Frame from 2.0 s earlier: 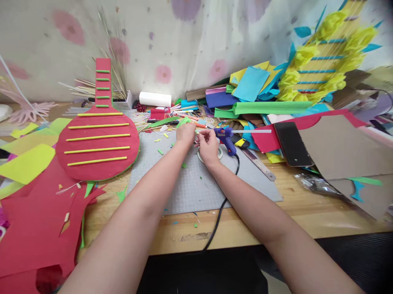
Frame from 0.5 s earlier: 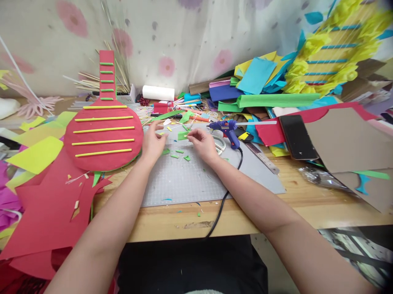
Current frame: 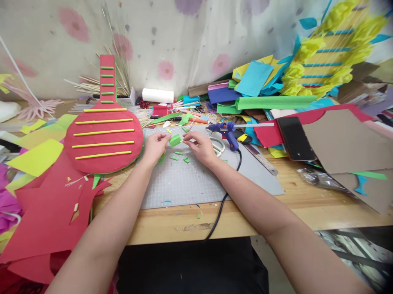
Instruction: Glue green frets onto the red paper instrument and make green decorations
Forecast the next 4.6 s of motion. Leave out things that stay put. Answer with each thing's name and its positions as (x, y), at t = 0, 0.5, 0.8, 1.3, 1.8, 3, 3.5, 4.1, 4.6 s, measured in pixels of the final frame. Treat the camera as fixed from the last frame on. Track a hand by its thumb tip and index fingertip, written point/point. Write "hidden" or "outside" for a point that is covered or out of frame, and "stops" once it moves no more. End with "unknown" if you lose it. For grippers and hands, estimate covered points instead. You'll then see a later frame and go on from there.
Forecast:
blue hot glue gun: (226, 130) (226, 130) (226, 130) (226, 130) hidden (211, 138) (206, 139) stops
short wooden stick: (184, 140) (184, 139) (180, 141) (167, 137) (170, 138) (176, 142) stops
left hand: (172, 134)/(170, 139) (165, 134)/(165, 138) (181, 140)/(176, 138) (170, 132)/(172, 135) (172, 134)/(171, 136) (179, 137)/(178, 137) stops
right hand: (184, 141)/(183, 141) (186, 140)/(184, 139) (184, 143)/(183, 137) (204, 146)/(210, 150) unknown

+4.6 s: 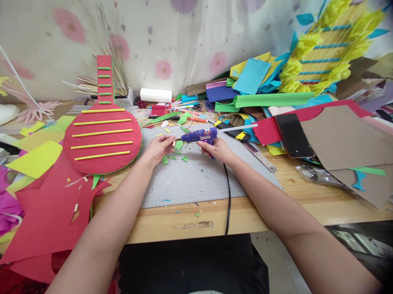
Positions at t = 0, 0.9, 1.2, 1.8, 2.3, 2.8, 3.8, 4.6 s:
blue hot glue gun: (204, 136) (204, 135) (214, 129) (227, 129) stops
left hand: (177, 137)/(174, 139) (177, 137)/(174, 140) (175, 135)/(172, 139) (171, 130)/(170, 133) (170, 130)/(172, 132) (173, 132)/(175, 134) (162, 134)/(161, 139) (173, 140)/(172, 139)
right hand: (196, 142)/(204, 152) (196, 141)/(205, 151) (207, 135)/(212, 145) (223, 142)/(235, 137) (170, 141)/(176, 126) (174, 141)/(178, 128) (178, 147)/(178, 136) (179, 146)/(180, 131)

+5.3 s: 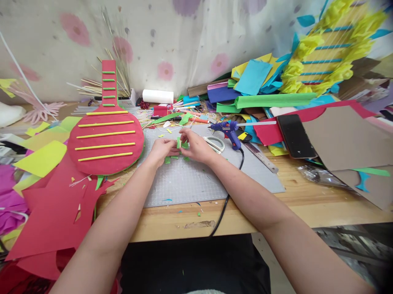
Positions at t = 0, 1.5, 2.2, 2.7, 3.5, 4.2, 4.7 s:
left hand: (178, 144)/(180, 144) (179, 147)/(179, 144) (181, 147)/(179, 130) (184, 143)/(176, 124) (181, 143)/(176, 123) (183, 143)/(181, 145) (183, 145)/(181, 146)
right hand: (182, 148)/(177, 134) (182, 143)/(184, 128) (181, 142)/(185, 131) (182, 138)/(189, 129) (182, 138)/(189, 128) (180, 142)/(186, 128) (180, 142)/(186, 129)

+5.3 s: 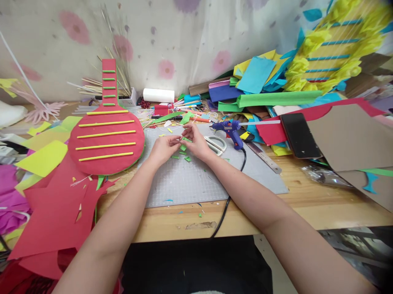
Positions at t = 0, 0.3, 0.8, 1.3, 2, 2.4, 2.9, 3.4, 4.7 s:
small green paper rectangle: (183, 145) (182, 136) (181, 135) (180, 137) (181, 138) (183, 137) (183, 138) (181, 142) (180, 141)
left hand: (183, 146)/(183, 138) (180, 140)/(177, 133) (178, 139)/(166, 134) (181, 142)/(166, 136) (181, 142)/(166, 136) (182, 143)/(168, 137) (181, 142)/(168, 136) stops
right hand: (180, 142)/(183, 128) (180, 136)/(188, 123) (179, 135)/(191, 119) (180, 135)/(189, 121) (177, 135)/(180, 137) (177, 139)/(181, 138) (180, 139)/(177, 137) (180, 140)/(178, 140) (178, 137)/(182, 138)

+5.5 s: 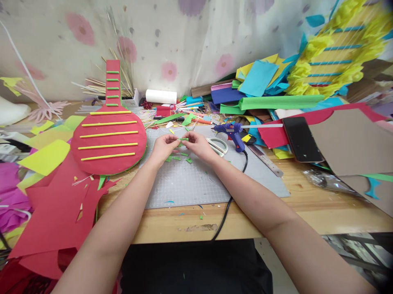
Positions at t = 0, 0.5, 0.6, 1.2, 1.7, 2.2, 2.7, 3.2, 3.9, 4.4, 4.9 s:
left hand: (184, 141)/(179, 140) (183, 140)/(178, 138) (183, 140)/(177, 138) (183, 141)/(179, 136) (183, 142)/(181, 135) (184, 146)/(178, 129) (184, 147)/(177, 129) (184, 146)/(177, 133) (187, 145)/(178, 130) (185, 140)/(183, 138) (183, 140)/(182, 138)
right hand: (181, 142)/(182, 141) (180, 138)/(184, 138) (181, 137)/(186, 136) (181, 142)/(187, 134) (181, 143)/(187, 136) (179, 142)/(184, 143) (181, 142)/(182, 144) (182, 144)/(180, 144) (180, 139)/(184, 143) (182, 139)/(182, 141) (183, 141)/(181, 141)

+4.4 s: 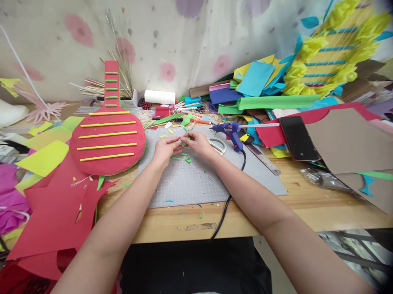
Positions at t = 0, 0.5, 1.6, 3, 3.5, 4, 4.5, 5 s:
small green paper rectangle: (182, 142) (182, 141) (183, 141) (182, 139) (179, 140) (177, 140) (171, 136) (163, 138)
left hand: (184, 140)/(182, 138) (182, 140)/(180, 138) (182, 141)/(181, 140) (179, 136)/(179, 137) (178, 138)/(178, 138) (177, 138)/(176, 137) (170, 136)/(168, 136) (160, 139)/(160, 139)
right hand: (180, 138)/(180, 141) (182, 141)/(180, 141) (181, 144)/(183, 143) (179, 143)/(182, 138) (178, 144)/(179, 140) (178, 140)/(178, 139) (186, 137)/(185, 137) (212, 147)/(214, 141)

